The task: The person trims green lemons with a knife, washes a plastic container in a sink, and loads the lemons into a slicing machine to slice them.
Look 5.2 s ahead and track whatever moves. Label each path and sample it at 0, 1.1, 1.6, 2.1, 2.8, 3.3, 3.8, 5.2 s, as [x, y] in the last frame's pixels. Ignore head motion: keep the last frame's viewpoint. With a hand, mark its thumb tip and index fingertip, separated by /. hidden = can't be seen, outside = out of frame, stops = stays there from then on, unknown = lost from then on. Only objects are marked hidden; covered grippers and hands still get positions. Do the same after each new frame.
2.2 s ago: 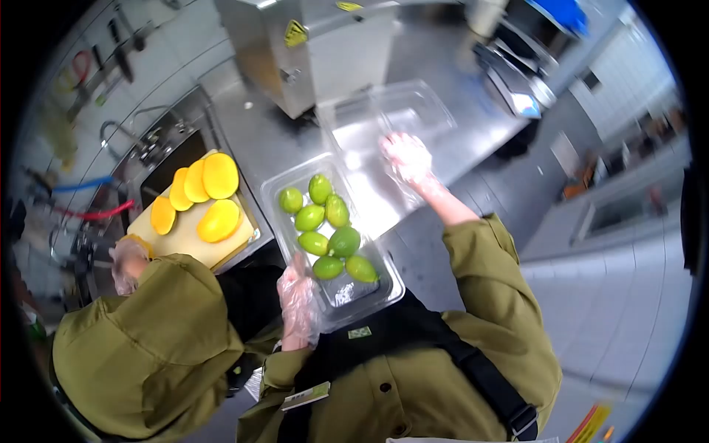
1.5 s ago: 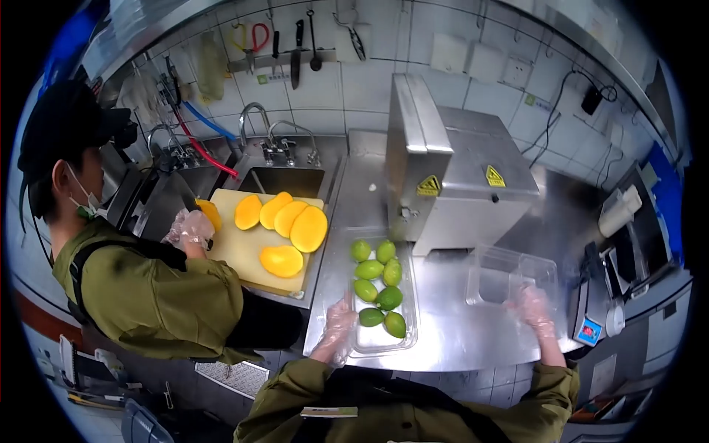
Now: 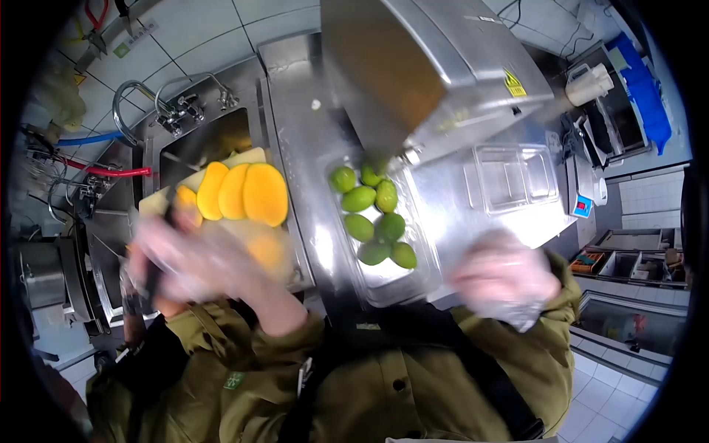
black-handled knife: [158, 249] [444, 229] [414, 231] [409, 249] [392, 247] [393, 247] [389, 227] [392, 239]
dark green lemon: [389, 227] [388, 241] [399, 252] [389, 261] [388, 267] [380, 261] [394, 262] [391, 287]
left hand: [149, 211]/[139, 227] [371, 244]/[366, 235] [407, 263]/[391, 246] [413, 267]/[385, 258] [408, 268]/[384, 261] [391, 263]/[374, 259] [422, 273]/[390, 247] [414, 289]/[373, 278]
right hand: [472, 292]/[457, 276] [465, 254]/[465, 250] [442, 256]/[450, 255] [446, 269]/[456, 263] [429, 272]/[429, 263] [410, 265]/[418, 259] [421, 258]/[425, 255] [425, 271]/[426, 265]

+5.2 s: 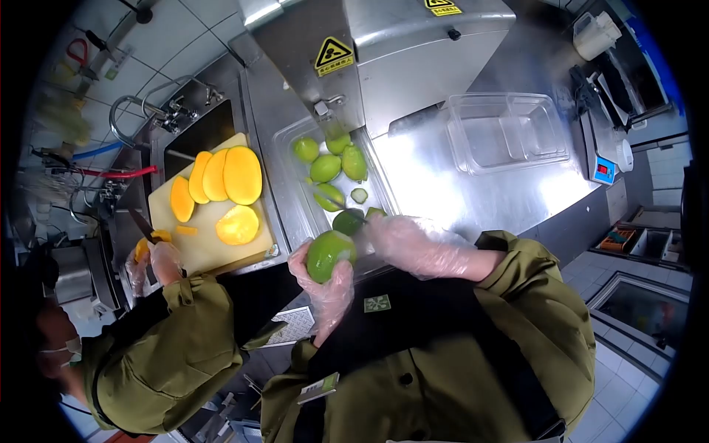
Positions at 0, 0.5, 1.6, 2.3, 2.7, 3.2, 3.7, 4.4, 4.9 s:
black-handled knife: [342, 206] [373, 163] [349, 214] [333, 192] [345, 192] [352, 179] [358, 167] [346, 195] [329, 200]
dark green lemon: [330, 256] hidden [359, 248] stops
green lemon: [376, 216] [376, 216] [333, 230] [331, 225] [335, 225] [331, 236] [375, 219] stops
green lemon: [329, 197] [329, 197] [329, 197] [329, 197] [329, 197] [329, 197] [329, 197] [329, 209] [340, 228]
left hand: [346, 257]/[300, 244] [392, 227]/[378, 217] [353, 231]/[329, 223] [338, 227]/[323, 211] [309, 223]/[323, 214] [327, 232]/[319, 226] [350, 220]/[349, 211] [345, 221]/[334, 198] [357, 234]/[336, 217]
right hand: [382, 240]/[384, 234] [398, 202]/[407, 201] [389, 240]/[395, 235] [364, 222]/[370, 217] [384, 230]/[385, 224] [388, 246]/[388, 235] [382, 209]/[389, 208] [384, 222]/[388, 220] [365, 229]/[370, 222]

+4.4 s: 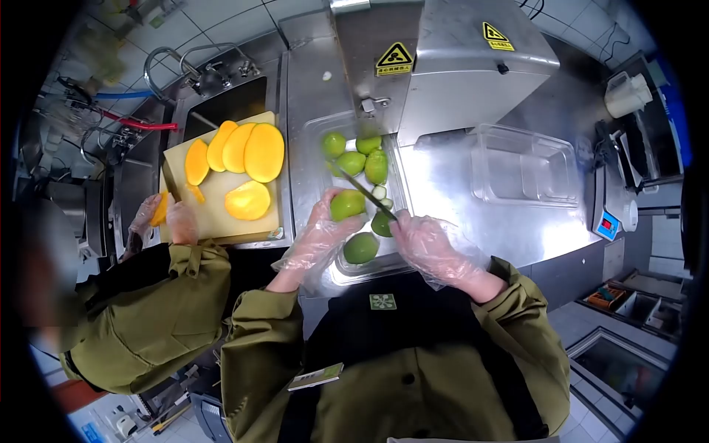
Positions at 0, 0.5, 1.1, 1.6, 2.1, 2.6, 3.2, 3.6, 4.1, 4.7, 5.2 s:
black-handled knife: [368, 195] [350, 196] [361, 184] [362, 205] [354, 203] [367, 186] [406, 181] [380, 193] [349, 208] [360, 192] [364, 207]
green lemon: [348, 205] [354, 225] [354, 214] [346, 217] [352, 233] [335, 206] [373, 199] stops
green lemon: [361, 219] [361, 219] [361, 219] [361, 219] [361, 219] [361, 219] [370, 212] [363, 221] [349, 229] [345, 222] [353, 222]
left hand: [364, 219]/[356, 195] [371, 234]/[354, 214] [368, 229]/[347, 197] [339, 210]/[337, 206] [355, 227]/[340, 217] [331, 199]/[323, 199] [377, 228]/[365, 202] [379, 236]/[356, 211] [363, 234]/[342, 221] [355, 230]/[344, 212] [336, 216]/[347, 211]
right hand: [398, 229]/[402, 228] [378, 231]/[384, 226] [390, 226]/[394, 220] [400, 248]/[401, 244] [389, 246]/[392, 245] [378, 224]/[385, 220] [425, 227]/[428, 229] [418, 243]/[424, 243] [385, 240]/[392, 234] [383, 232]/[391, 224] [403, 250]/[406, 246]

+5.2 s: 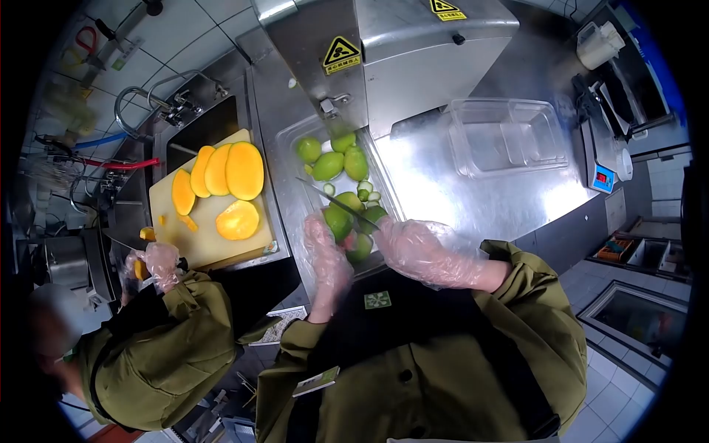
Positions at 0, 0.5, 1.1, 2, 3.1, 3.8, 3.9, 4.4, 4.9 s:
black-handled knife: [345, 207] [363, 190] [385, 170] [362, 198] [338, 177] [355, 202] [357, 207] [365, 177] [384, 169]
green lemon: [336, 224] [340, 238] hidden hidden hidden hidden hidden hidden [343, 218]
green lemon: [356, 164] [356, 164] [355, 159] [342, 205] [318, 213] [326, 208] [326, 211] [331, 206] [369, 184]
left hand: [317, 221]/[329, 214] [339, 234]/[330, 229] [367, 167]/[346, 161] [361, 216]/[333, 198] [335, 219]/[317, 197] [325, 207]/[316, 195] [330, 211]/[318, 199] [337, 209]/[322, 195] [336, 172]/[330, 160]
right hand: [391, 242]/[394, 237] [375, 251]/[378, 249] [404, 211]/[408, 214] [400, 213]/[402, 208] [362, 202]/[375, 200] [393, 221]/[395, 217] [394, 221]/[395, 216] [386, 211]/[392, 215] [406, 200]/[415, 202]

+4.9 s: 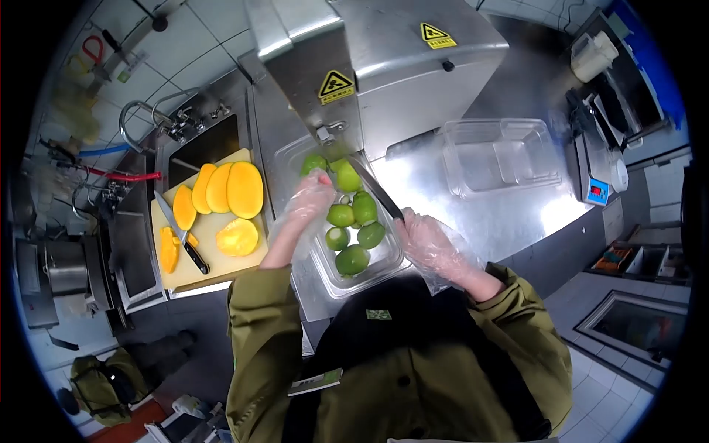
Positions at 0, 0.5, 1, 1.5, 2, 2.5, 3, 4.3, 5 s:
black-handled knife: [378, 192] [380, 187] [359, 223] [341, 218] [335, 218] [347, 206] hidden [342, 215] [331, 217]
green lemon: [348, 177] [344, 183] [334, 220] [335, 229] [335, 249] [331, 230] [327, 244] [350, 225] [350, 225]
green lemon: [315, 165] [315, 165] [315, 165] [315, 165] [315, 165] [315, 165] [315, 165] [317, 220] [306, 228]
left hand: [332, 193]/[327, 182] [341, 195]/[332, 174] [347, 237]/[326, 214] [353, 243]/[340, 221] [349, 255]/[335, 236] [335, 236]/[318, 217] [343, 243]/[320, 230] [315, 222]/[305, 214] [318, 225]/[298, 220]
right hand: [398, 221]/[407, 224] [398, 223]/[405, 223] [387, 234]/[389, 232] [366, 236]/[371, 233] [351, 231]/[355, 226] [374, 242]/[382, 237] [379, 256]/[379, 250] [378, 246]/[378, 240] [353, 235]/[358, 232]

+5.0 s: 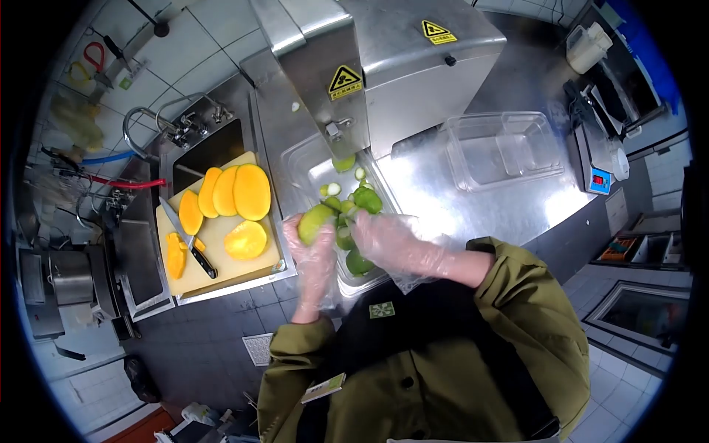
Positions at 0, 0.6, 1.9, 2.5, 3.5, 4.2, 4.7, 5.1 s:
black-handled knife: [340, 214] [340, 198] [322, 212] [364, 195] [357, 209] [344, 203] [341, 196] [348, 186]
green lemon: [317, 224] [313, 219] [332, 236] [327, 222] hidden hidden hidden hidden
green lemon: [343, 163] [343, 163] [343, 163] [343, 163] [335, 218] [331, 227] [332, 223] [336, 221]
left hand: [329, 220]/[309, 216] [324, 221]/[302, 202] [325, 239]/[319, 226] [330, 224]/[331, 215] [349, 227]/[331, 210] [336, 227]/[326, 215] [326, 223]/[328, 208] [313, 215]/[329, 205]
right hand: [363, 231]/[367, 228] [367, 229]/[375, 226] [356, 239]/[363, 234] [383, 226]/[392, 223] [391, 231]/[395, 228] [368, 226]/[371, 220] [359, 212]/[368, 207] [379, 220]/[386, 223]

